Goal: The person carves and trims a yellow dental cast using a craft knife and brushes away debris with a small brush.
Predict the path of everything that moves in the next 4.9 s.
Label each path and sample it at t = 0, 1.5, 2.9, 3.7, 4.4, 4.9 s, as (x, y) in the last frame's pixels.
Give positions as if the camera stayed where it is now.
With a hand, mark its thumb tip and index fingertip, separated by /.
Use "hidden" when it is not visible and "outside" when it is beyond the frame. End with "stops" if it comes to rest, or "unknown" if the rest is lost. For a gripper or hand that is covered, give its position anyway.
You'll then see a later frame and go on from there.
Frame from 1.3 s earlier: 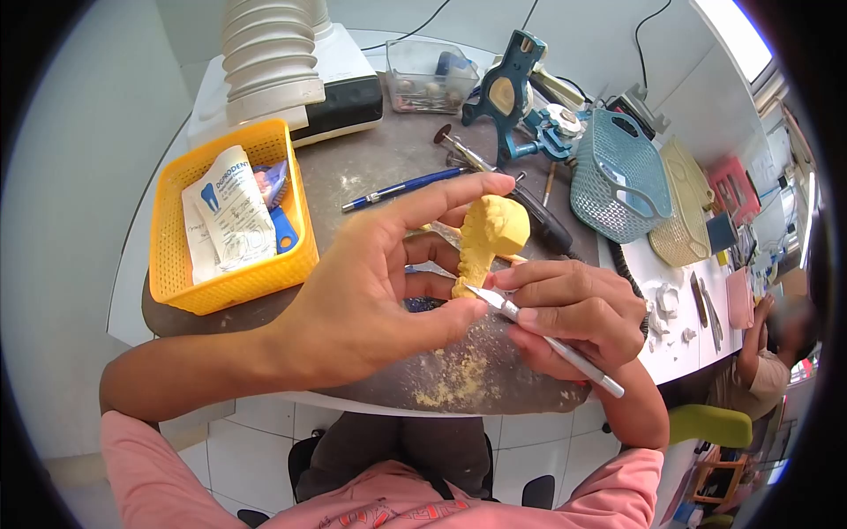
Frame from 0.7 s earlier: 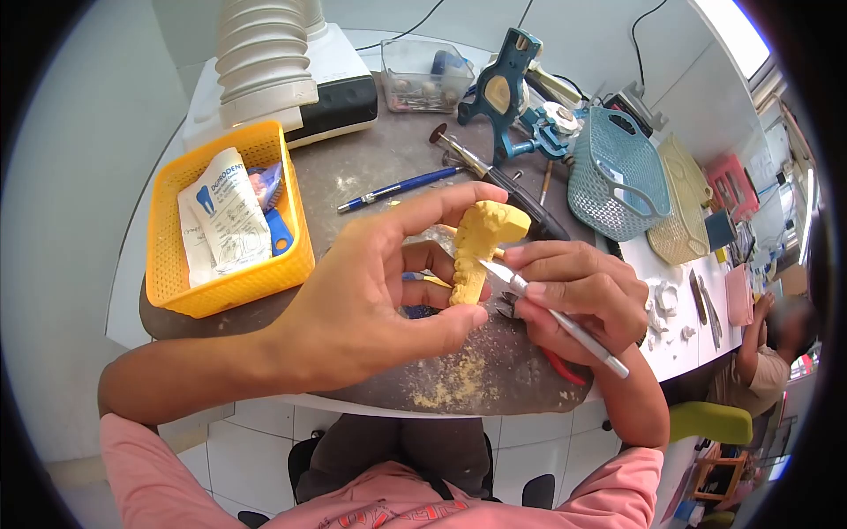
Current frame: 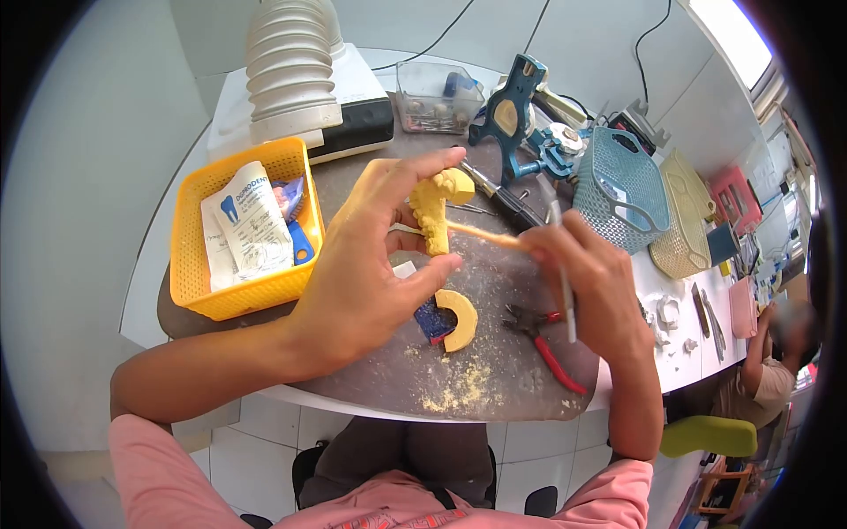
yellow dental cast with teeth: (434, 205) (441, 219) (527, 256) (489, 223) (451, 224) (464, 246)
silver craft knife: (562, 264) (587, 271) (629, 290) (646, 262) (541, 278) (623, 304)
pale orange toothbrush: (487, 235) (498, 245) (607, 176) (597, 153) (493, 240) (530, 285)
left hand: (453, 263)/(454, 159) (468, 284)/(465, 180) (475, 250)/(482, 185) (474, 209)/(491, 195) (453, 205)/(468, 219) (473, 224)/(479, 214)
right hand: (540, 261)/(540, 246) (541, 253)/(544, 245) (569, 234)/(568, 214) (614, 213)/(611, 193) (515, 264)/(516, 237) (657, 277)/(585, 205)

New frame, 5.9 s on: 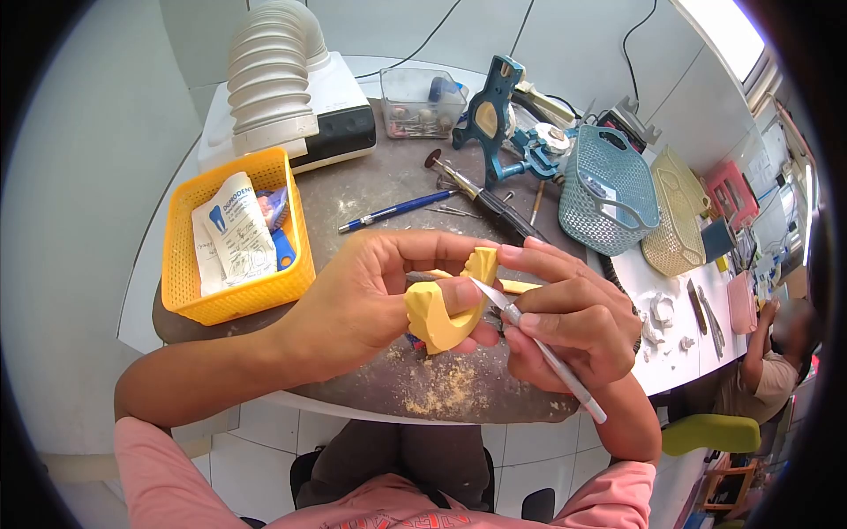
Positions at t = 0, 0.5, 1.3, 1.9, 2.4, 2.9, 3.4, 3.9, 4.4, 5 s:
yellow dental cast with teeth: (447, 307) (450, 317) (490, 258) (498, 254) (492, 264) (484, 269) (471, 264) (475, 254) (442, 233) (299, 352)
silver craft knife: (540, 346) (542, 350) (569, 273) (576, 256) (566, 256) (564, 263) (557, 261) (563, 267) (587, 271) (495, 444)
left hand: (485, 284)/(490, 256) (480, 291)/(495, 260) (456, 242)/(463, 218) (464, 253)/(469, 227) (464, 268)/(466, 244) (469, 270)/(467, 244) (442, 221)/(463, 205) (467, 252)/(461, 207) (438, 252)/(455, 231) (309, 369)/(297, 315)
right hand: (493, 323)/(526, 315) (500, 326)/(531, 320) (515, 275)/(524, 232) (542, 231)/(516, 204) (527, 236)/(510, 207) (514, 246)/(501, 216) (512, 252)/(503, 220) (511, 262)/(513, 228) (554, 232)/(544, 223) (459, 420)/(473, 405)

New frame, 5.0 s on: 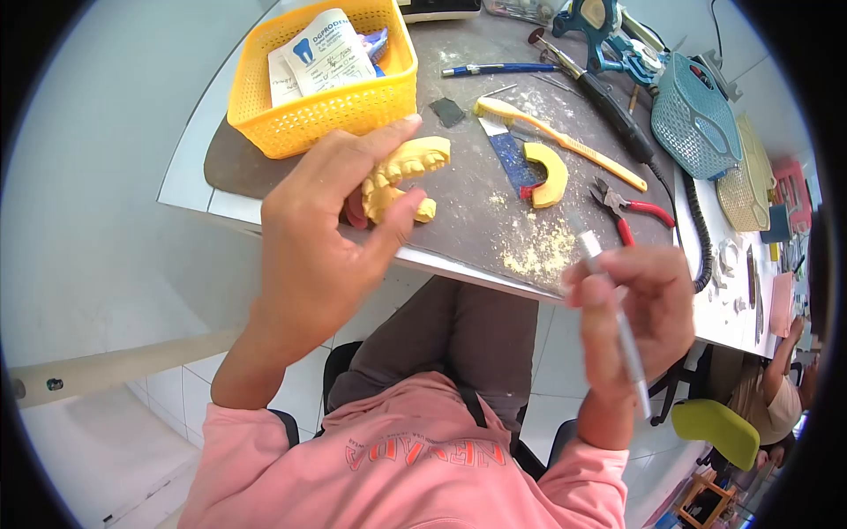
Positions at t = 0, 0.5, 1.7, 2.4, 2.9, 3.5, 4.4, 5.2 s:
yellow dental cast with teeth: (397, 172) (423, 191) (446, 188) (445, 196) (445, 196) (440, 198) (419, 185) (418, 182)
silver craft knife: (614, 311) (493, 299) (481, 287) stops
left hand: (403, 199)/(407, 124) (436, 238)/(416, 138) (441, 244)/(419, 165) (443, 250)/(421, 175) (443, 250)/(425, 175) (443, 253)/(417, 179) (432, 242)/(387, 161) (432, 248)/(388, 159)
right hand: (577, 276)/(598, 258) (471, 279)/(489, 259) (465, 284)/(476, 261) (465, 277)/(474, 260) (465, 275)/(482, 269) stops

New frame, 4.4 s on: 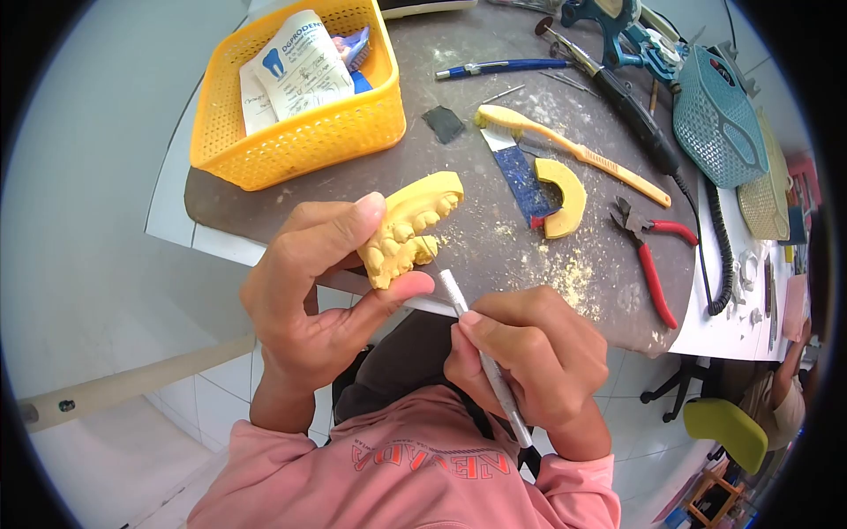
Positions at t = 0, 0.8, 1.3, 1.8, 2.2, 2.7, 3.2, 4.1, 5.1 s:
yellow dental cast with teeth: (408, 227) (408, 223) (420, 234) (417, 235) (424, 244) (412, 236) (406, 224) (389, 213) (386, 206)
left hand: (428, 289)/(365, 206) (428, 295)/(367, 201) (433, 288)/(372, 216) (427, 296)/(376, 220) (430, 300)/(383, 233) (429, 299)/(371, 221) (433, 296)/(362, 198) (426, 273)/(352, 179) (422, 261)/(356, 165)

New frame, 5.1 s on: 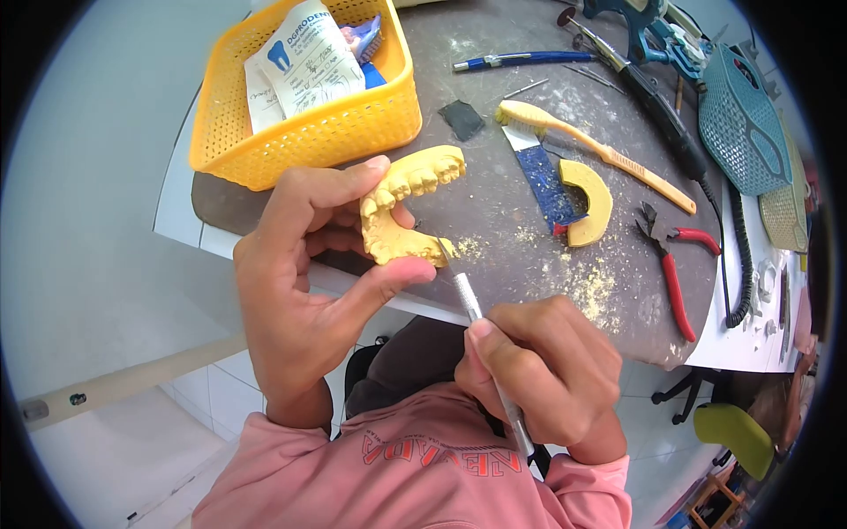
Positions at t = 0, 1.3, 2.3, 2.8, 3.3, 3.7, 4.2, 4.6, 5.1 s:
yellow dental cast with teeth: (400, 212) (407, 225) (399, 234) (385, 225) (381, 216) (407, 275) (426, 317) (473, 321) (465, 332)
silver craft knife: (487, 346) (489, 353) (523, 358) (505, 361) (532, 366) (653, 361) (561, 389) (576, 363) (662, 404)
left hand: (437, 271)/(367, 166) (436, 290)/(362, 185) (434, 298)/(355, 198) (440, 276)/(380, 173) (433, 270)/(370, 165) (456, 367)/(391, 212) (471, 422)/(385, 237) (470, 433)/(439, 294) (475, 377)/(470, 283)
right hand: (484, 342)/(494, 336) (475, 348)/(489, 329) (492, 335)/(525, 334) (478, 335)/(506, 339) (488, 340)/(526, 331) (582, 316)/(611, 320) (479, 368)/(502, 337) (514, 330)/(531, 299) (625, 398)/(604, 339)

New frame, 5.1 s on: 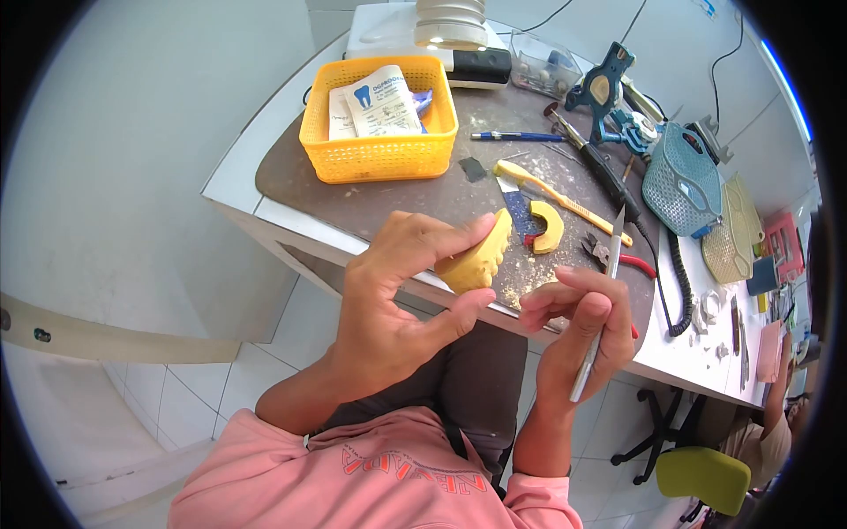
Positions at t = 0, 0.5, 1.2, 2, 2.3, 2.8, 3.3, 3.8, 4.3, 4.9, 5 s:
yellow dental cast with teeth: (479, 257) (472, 266) (469, 263) (477, 236) (481, 221) (484, 228) (481, 231) (476, 238) (473, 238) stops
silver craft knife: (602, 307) (569, 281) (562, 292) (632, 349) (630, 321) (534, 328) (526, 324) (527, 324) (524, 324) hidden hidden
left hand: (479, 300)/(487, 221) (487, 306)/(478, 242) (513, 315)/(483, 221) (514, 271)/(494, 180) (512, 255)/(510, 189) (507, 261)/(514, 204) (501, 266)/(512, 207) (492, 272)/(503, 217) (491, 272)/(505, 227) (485, 276)/(500, 239) (487, 277)/(502, 239)
right hand: (575, 296)/(557, 274) (500, 280)/(513, 234) (492, 286)/(513, 248) (624, 323)/(614, 301) (677, 375)/(631, 264) (498, 281)/(523, 268) (493, 280)/(513, 283) (488, 291)/(508, 285) (483, 297)/(503, 285) unknown

